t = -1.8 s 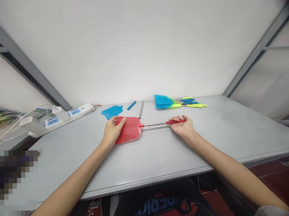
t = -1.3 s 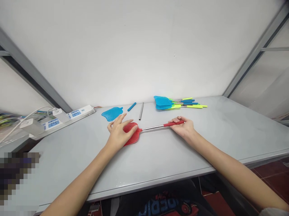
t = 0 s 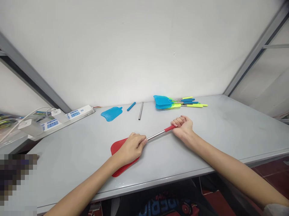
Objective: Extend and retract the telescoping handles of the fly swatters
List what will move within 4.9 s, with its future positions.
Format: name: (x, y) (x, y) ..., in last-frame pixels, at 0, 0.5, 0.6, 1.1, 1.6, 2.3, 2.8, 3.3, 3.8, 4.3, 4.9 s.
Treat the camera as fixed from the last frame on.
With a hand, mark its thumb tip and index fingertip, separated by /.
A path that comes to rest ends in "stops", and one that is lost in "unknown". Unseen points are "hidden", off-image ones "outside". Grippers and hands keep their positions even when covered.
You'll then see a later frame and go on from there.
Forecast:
red fly swatter: (148, 139) (151, 140) (151, 140) (151, 139) (151, 139) (149, 139) (148, 140) (148, 141) (144, 137) (140, 131) (139, 131)
left hand: (147, 140)/(142, 149) (150, 140)/(144, 150) (150, 140)/(144, 150) (151, 140)/(145, 149) (150, 141)/(147, 148) (151, 141)/(148, 146) (152, 142)/(149, 144) (151, 142)/(148, 146) (145, 138)/(143, 142) (140, 133)/(139, 138) (140, 132)/(141, 136)
right hand: (181, 117)/(184, 124) (177, 119)/(181, 127) (177, 119)/(181, 127) (177, 118)/(181, 125) (178, 118)/(182, 125) (176, 119)/(181, 125) (175, 120)/(181, 124) (176, 122)/(181, 124) (172, 118)/(175, 120) (162, 120)/(156, 120) (161, 119)/(156, 122)

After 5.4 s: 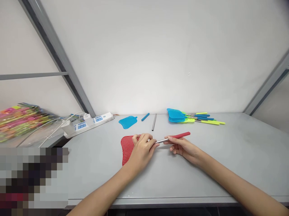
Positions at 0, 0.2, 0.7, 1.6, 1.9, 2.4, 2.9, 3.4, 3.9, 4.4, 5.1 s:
red fly swatter: (157, 142) (157, 142) (161, 133) (189, 115) (187, 115) (187, 116) (189, 118) stops
blue fly swatter head: (128, 122) (128, 122) (128, 122) (128, 122) (128, 122) (128, 122) (128, 122) (129, 123) (140, 148) (152, 156) (153, 139)
telescoping metal rod: (154, 122) (154, 122) (154, 122) (154, 122) (154, 122) (154, 122) (154, 122) (154, 123) (164, 140) (161, 140) (169, 130)
left hand: (157, 143)/(158, 144) (155, 143)/(157, 145) (156, 142)/(160, 138) (168, 161)/(171, 161) (168, 161)/(172, 161) (167, 159)/(171, 159) (141, 134)/(141, 130) (136, 132)/(134, 130) (148, 156)/(143, 162) (160, 176)/(156, 144) (158, 149)/(155, 127)
right hand: (171, 139)/(166, 138) (171, 138)/(166, 138) (176, 131)/(173, 131) (198, 113)/(195, 114) (198, 117)/(196, 118) (197, 116)/(197, 116) (167, 123)/(164, 125) (154, 125)/(152, 126) (183, 140)/(181, 149) (167, 146)/(160, 150) (183, 133)/(179, 130)

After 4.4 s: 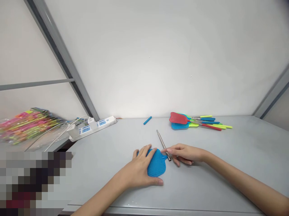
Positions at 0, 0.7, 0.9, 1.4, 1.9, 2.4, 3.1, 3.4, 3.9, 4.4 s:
blue fly swatter head: (154, 163) (155, 145) (148, 139) (149, 140) (148, 141) (146, 142) (149, 144) (151, 144) (154, 146) (162, 153)
telescoping metal rod: (163, 145) (172, 134) (168, 132) (165, 127) (164, 131) (169, 141) (182, 160) (182, 157) (183, 146) (185, 131)
left hand: (162, 185)/(158, 149) (160, 155)/(157, 132) (153, 145)/(147, 125) (154, 146)/(148, 126) (153, 146)/(148, 126) (153, 146)/(148, 127) (155, 150)/(151, 129) (157, 152)/(153, 130) (160, 154)/(155, 130) (168, 164)/(163, 136)
right hand: (169, 151)/(163, 155) (186, 138)/(182, 135) (182, 135)/(179, 130) (165, 127)/(163, 127) (167, 128)/(165, 128) (176, 137)/(172, 139) (175, 145)/(181, 156) (176, 143)/(180, 154) (180, 138)/(181, 143) (189, 131)/(185, 127)

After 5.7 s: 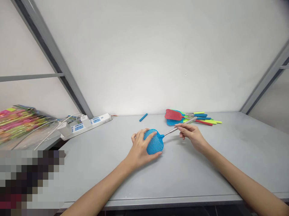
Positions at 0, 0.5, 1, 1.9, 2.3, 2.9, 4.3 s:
blue fly swatter head: (153, 142) (152, 143) (153, 144) (155, 146) (156, 148) (155, 157) (154, 149)
telescoping metal rod: (180, 127) (181, 129) (180, 131) (184, 134) (184, 137) (182, 141) (185, 136)
left hand: (159, 152)/(157, 134) (158, 154)/(158, 135) (159, 154)/(159, 136) (160, 157)/(160, 137) (161, 159)/(161, 139) (163, 167)/(161, 141) (156, 140)/(158, 139)
right hand: (179, 128)/(176, 126) (178, 130)/(174, 123) (177, 130)/(176, 121) (195, 124)/(196, 122) (194, 128)/(202, 132) (191, 131)/(197, 135) (197, 127)/(202, 132)

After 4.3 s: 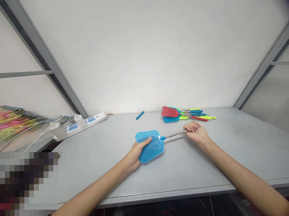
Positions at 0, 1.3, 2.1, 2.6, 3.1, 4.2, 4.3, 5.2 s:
blue fly swatter head: (150, 146) (154, 149) (153, 149) (154, 150) (154, 150) (154, 151) (154, 151) (155, 155)
left hand: (152, 138)/(154, 136) (156, 140)/(158, 138) (155, 140)/(158, 138) (157, 141)/(158, 138) (156, 140)/(159, 139) (142, 132)/(137, 128) (147, 135)/(146, 131) (158, 146)/(163, 150)

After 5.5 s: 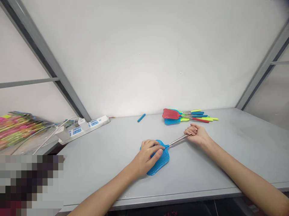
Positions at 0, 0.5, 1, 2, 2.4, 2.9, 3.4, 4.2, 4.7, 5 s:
blue fly swatter head: (157, 157) (155, 155) (155, 152) (156, 150) (157, 152) (157, 146) (154, 148) (153, 149) (150, 148) (149, 150)
telescoping metal rod: (182, 139) (182, 138) (182, 137) (185, 134) (185, 135) (186, 133) (184, 134) (184, 137) (182, 138) (181, 140)
left hand: (161, 151)/(167, 150) (166, 157)/(173, 154) (165, 158)/(172, 153) (158, 148)/(166, 142) (148, 137)/(161, 138) (149, 136)/(157, 135) (156, 145)/(159, 139) (152, 141)/(158, 141) (151, 141)/(155, 141) (150, 141)/(154, 143)

